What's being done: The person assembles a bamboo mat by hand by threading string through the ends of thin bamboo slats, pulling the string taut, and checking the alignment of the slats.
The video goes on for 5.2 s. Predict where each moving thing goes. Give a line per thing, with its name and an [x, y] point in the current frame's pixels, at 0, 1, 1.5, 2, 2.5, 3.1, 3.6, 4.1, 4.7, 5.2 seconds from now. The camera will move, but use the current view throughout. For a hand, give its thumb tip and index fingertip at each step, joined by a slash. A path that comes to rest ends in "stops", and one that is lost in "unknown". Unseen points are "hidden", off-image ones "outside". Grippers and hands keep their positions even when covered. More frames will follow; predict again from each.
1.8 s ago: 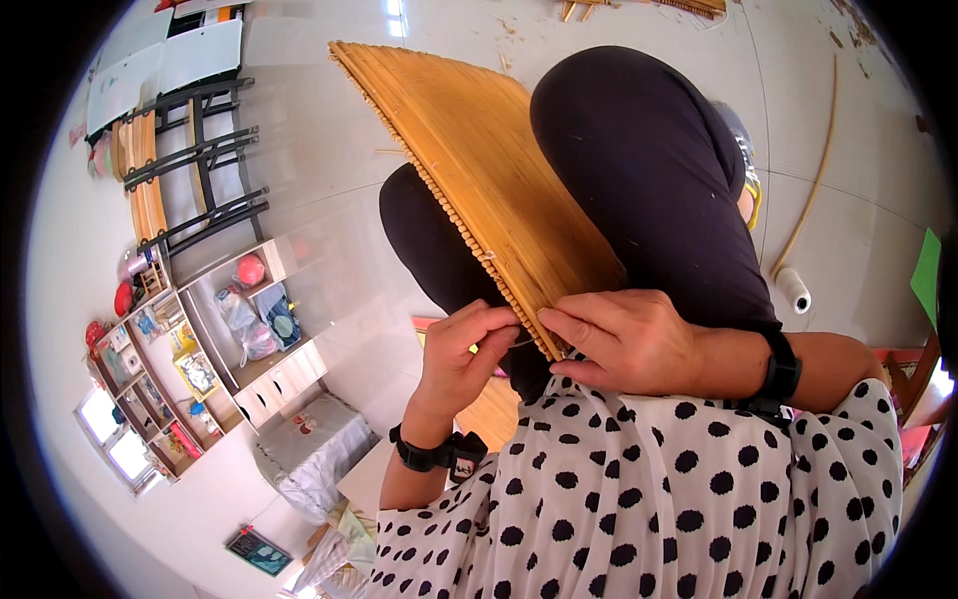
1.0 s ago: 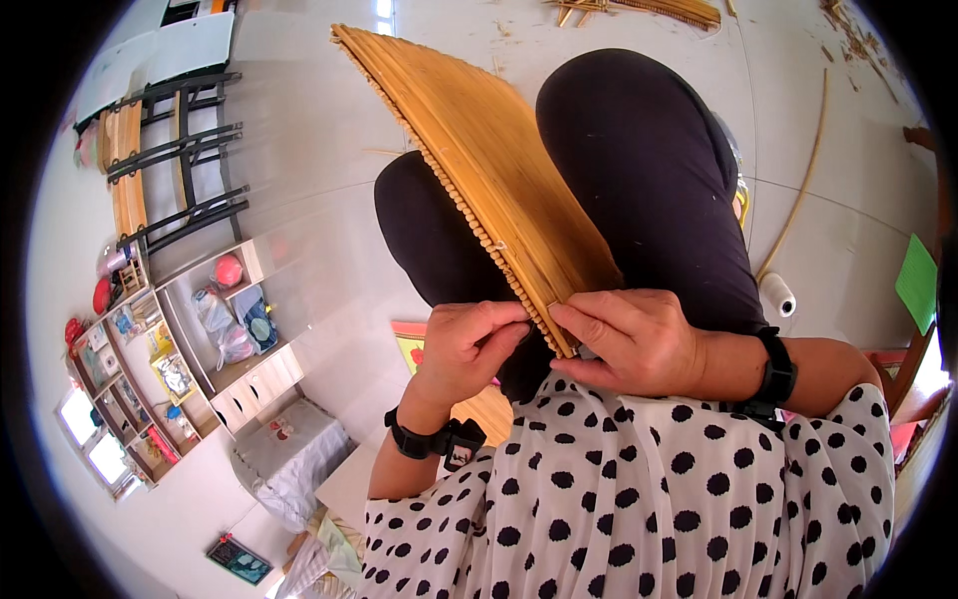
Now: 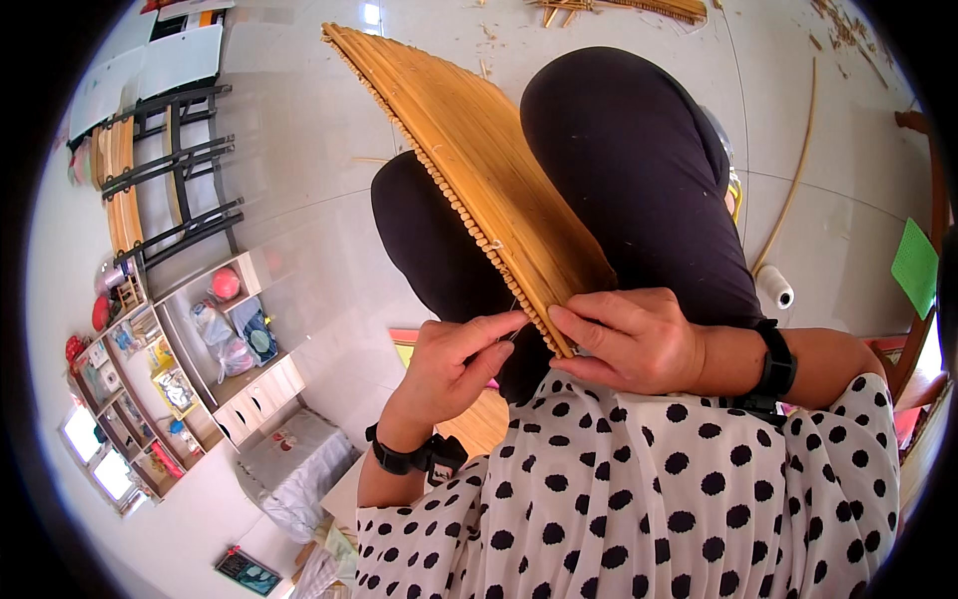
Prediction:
bamboo slat mat: [479, 162] [474, 164] [475, 159] [470, 146] [476, 146] [456, 145] [469, 160] [411, 147] [470, 58] [471, 79]
needle with white string: [518, 331] [523, 329] [528, 347] [543, 332] [554, 315] [548, 292] hidden hidden [373, 116] [405, 107]
left hand: [507, 346]/[526, 314] [510, 326]/[513, 318] [510, 323]/[510, 322] [530, 309]/[516, 311] [540, 298]/[520, 293] [524, 275]/[508, 264] [458, 149]/[473, 139] [400, 161]/[389, 154] [497, 139]/[477, 122] [552, 150]/[509, 127]
right hand: [562, 360]/[563, 313] [562, 360]/[560, 310] [563, 354]/[554, 308] [572, 343]/[563, 303] [580, 333]/[570, 297] [586, 314]/[577, 276] [591, 300]/[579, 265] [675, 241]/[672, 193] [479, 173]/[447, 123] [438, 120]/[463, 44]

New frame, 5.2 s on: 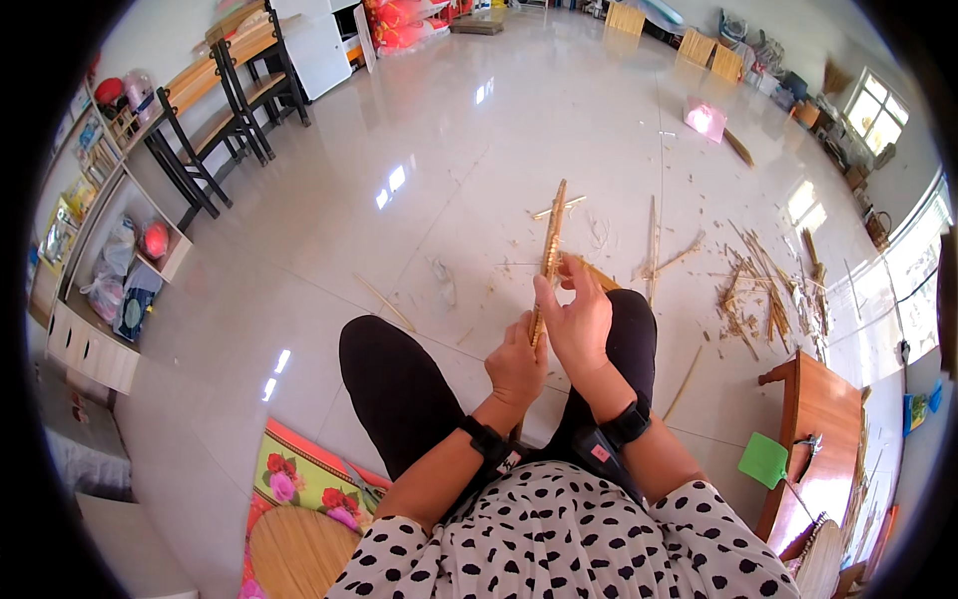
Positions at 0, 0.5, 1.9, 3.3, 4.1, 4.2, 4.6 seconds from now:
bamboo slat mat: [546, 277] [579, 287] [581, 303] [585, 277] [565, 286] [564, 280] [560, 273]
needle with white string: [527, 265] [571, 297] [463, 328] [476, 336] [498, 310] [541, 297] [597, 295]
left hand: [544, 338]/[530, 314] [572, 313]/[574, 305] [261, 300]/[266, 292] [281, 252]/[294, 252] [363, 273]/[370, 261] [468, 294]/[478, 278] [569, 313]/[581, 296]
right hand: [542, 281]/[567, 260] [597, 277]/[609, 271] [643, 301]/[649, 299] [602, 291]/[619, 277] [613, 294]/[617, 302] [611, 298]/[616, 303] [608, 309]/[615, 312]

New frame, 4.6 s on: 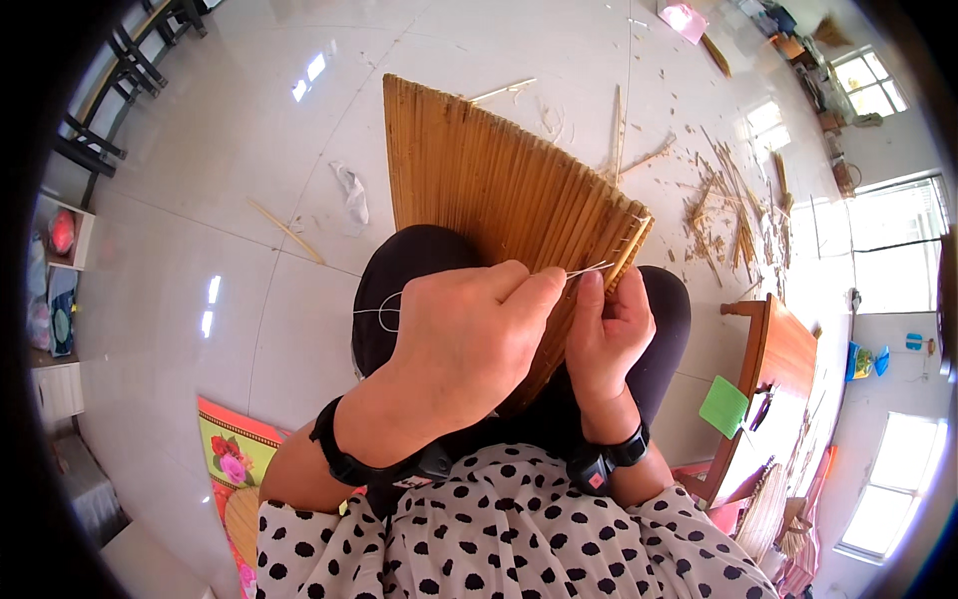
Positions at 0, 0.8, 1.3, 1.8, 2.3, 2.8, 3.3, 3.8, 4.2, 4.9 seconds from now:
bamboo slat mat: [509, 210] [512, 209] [435, 220] [432, 246] [436, 241] [435, 245] [433, 245] [431, 248] [425, 252] [422, 249]
needle with white string: [576, 273] [579, 280] [398, 313] [370, 382] [366, 382] [362, 383] [363, 371] [359, 369] [346, 380] [357, 371]
left hand: [529, 298]/[550, 274] [525, 305]/[552, 282] [391, 355]/[417, 329] [338, 383]/[357, 358] [338, 394]/[363, 366] [327, 404]/[360, 368] [323, 384]/[356, 351] [336, 371]/[346, 357] [326, 371]/[323, 367] [338, 358]/[325, 356]
right hand: [583, 272]/[593, 276] [574, 280]/[590, 261] [453, 336]/[478, 283] [414, 377]/[425, 305] [409, 378]/[422, 311] [402, 384]/[414, 314] [396, 385]/[409, 312] [395, 386]/[408, 313] [391, 391]/[401, 318] [387, 386]/[396, 314]

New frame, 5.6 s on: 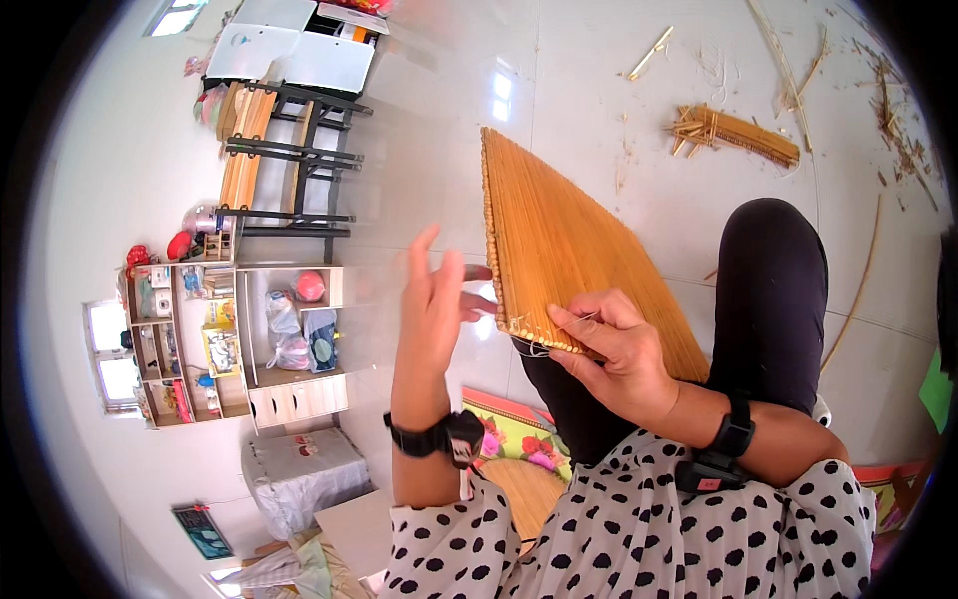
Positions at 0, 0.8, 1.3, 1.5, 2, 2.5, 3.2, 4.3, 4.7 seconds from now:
bamboo slat mat: [572, 258] [528, 215] [565, 282] [532, 313] [478, 349] [607, 210] [682, 199] [663, 207] [654, 201]
needle with white string: [534, 350] hidden hidden hidden [558, 450] [626, 380] [676, 343] [679, 352] [673, 347]
left hand: [473, 260]/[444, 233] [499, 323]/[441, 289] [517, 373]/[460, 324] [492, 400]/[438, 350] [468, 411]/[427, 356] [556, 384]/[530, 355] [659, 343]/[656, 323] [628, 344]/[644, 340] [653, 337]/[667, 345]
right hand: [563, 354]/[558, 311] [651, 289]/[630, 320] [671, 342]/[657, 341] [656, 363]/[639, 358] [616, 427]/[611, 381] [676, 289]/[665, 259] [730, 250]/[718, 237] [714, 259]/[702, 248] [724, 270]/[705, 244]

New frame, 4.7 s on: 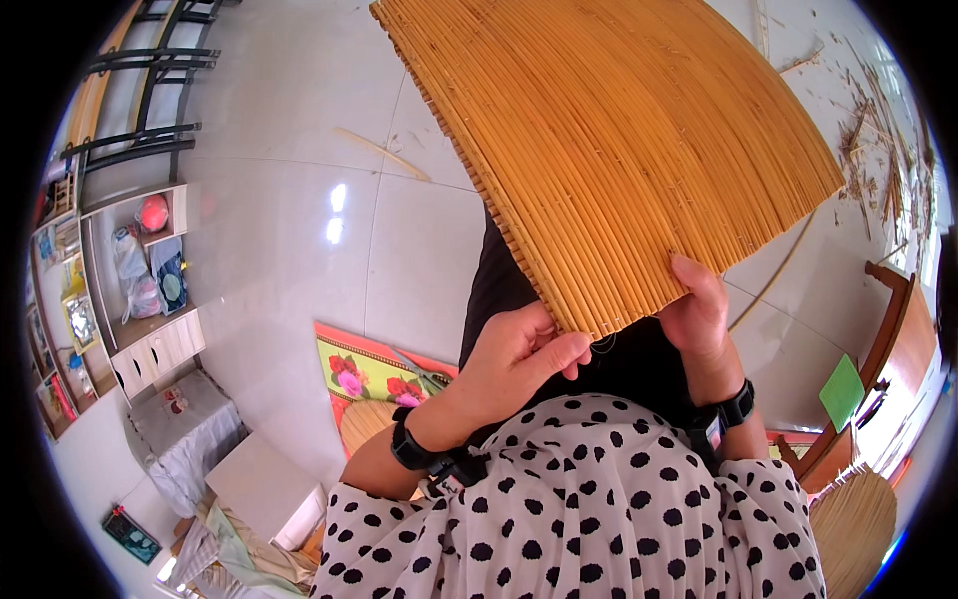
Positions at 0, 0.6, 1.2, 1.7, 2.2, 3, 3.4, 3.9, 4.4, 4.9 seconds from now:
bamboo slat mat: [602, 142] [603, 149] [610, 148] [625, 164] [626, 173] [603, 157] [589, 171] [595, 175] [605, 173] [582, 181]
needle with white string: [602, 344] [599, 342] [598, 340] hidden hidden [643, 393] [626, 373] [625, 359] [595, 389] [568, 298]
left hand: [577, 332]/[589, 336] [553, 315]/[574, 327] [527, 344]/[558, 333] [554, 370]/[566, 347] [610, 356]/[608, 349] [621, 394]/[632, 389] [602, 326]/[604, 324] [621, 296]/[625, 308] [479, 263]/[506, 250] [548, 309]/[552, 302]
right hand: [678, 258]/[651, 211] [667, 256]/[644, 209] [658, 257]/[641, 206] [649, 272]/[636, 248] [638, 301]/[625, 297] [631, 333]/[630, 312] [629, 327]/[623, 323] [628, 342]/[621, 326] stops

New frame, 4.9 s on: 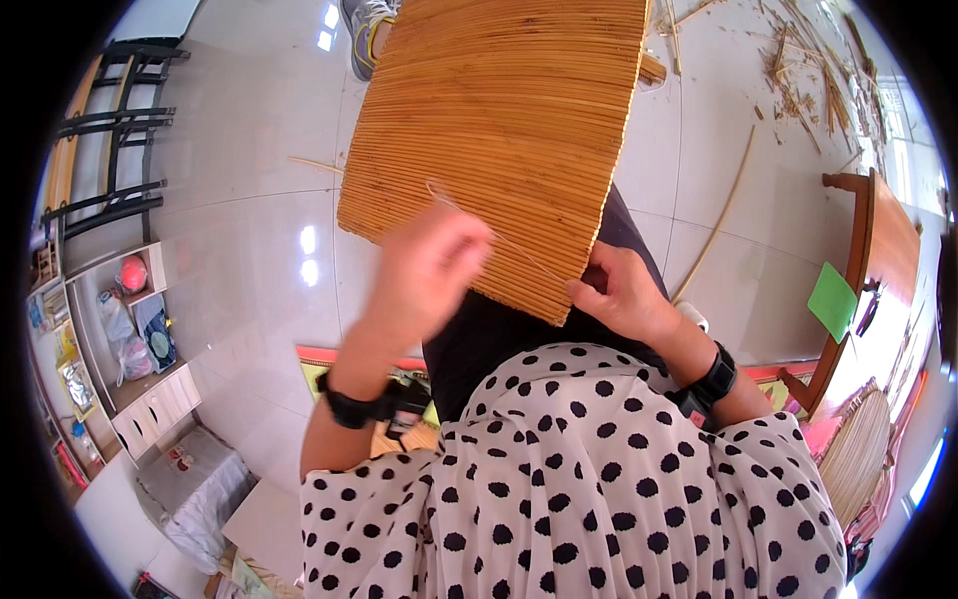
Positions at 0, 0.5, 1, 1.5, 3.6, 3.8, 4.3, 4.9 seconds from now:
bamboo slat mat: [491, 138] [493, 144] [485, 141] [487, 140] [442, 104] [430, 60] [530, 13] [467, 95]
needle with white string: [486, 229] [481, 248] [557, 295] [560, 281] [505, 233] [483, 201] [484, 347] [485, 401]
left hand: [471, 243]/[471, 235] [540, 319]/[537, 317] [554, 281]/[554, 291] [544, 259]/[543, 264] [466, 255]/[467, 247] [421, 265]/[430, 244] [335, 309]/[335, 270] [344, 373]/[334, 344]
right hand: [568, 281]/[561, 261] [558, 295]/[550, 273] [556, 298]/[555, 282] [567, 296]/[561, 284] [561, 251]/[554, 219] [572, 215]/[564, 179] [695, 213]/[695, 152] [675, 251]/[665, 194]

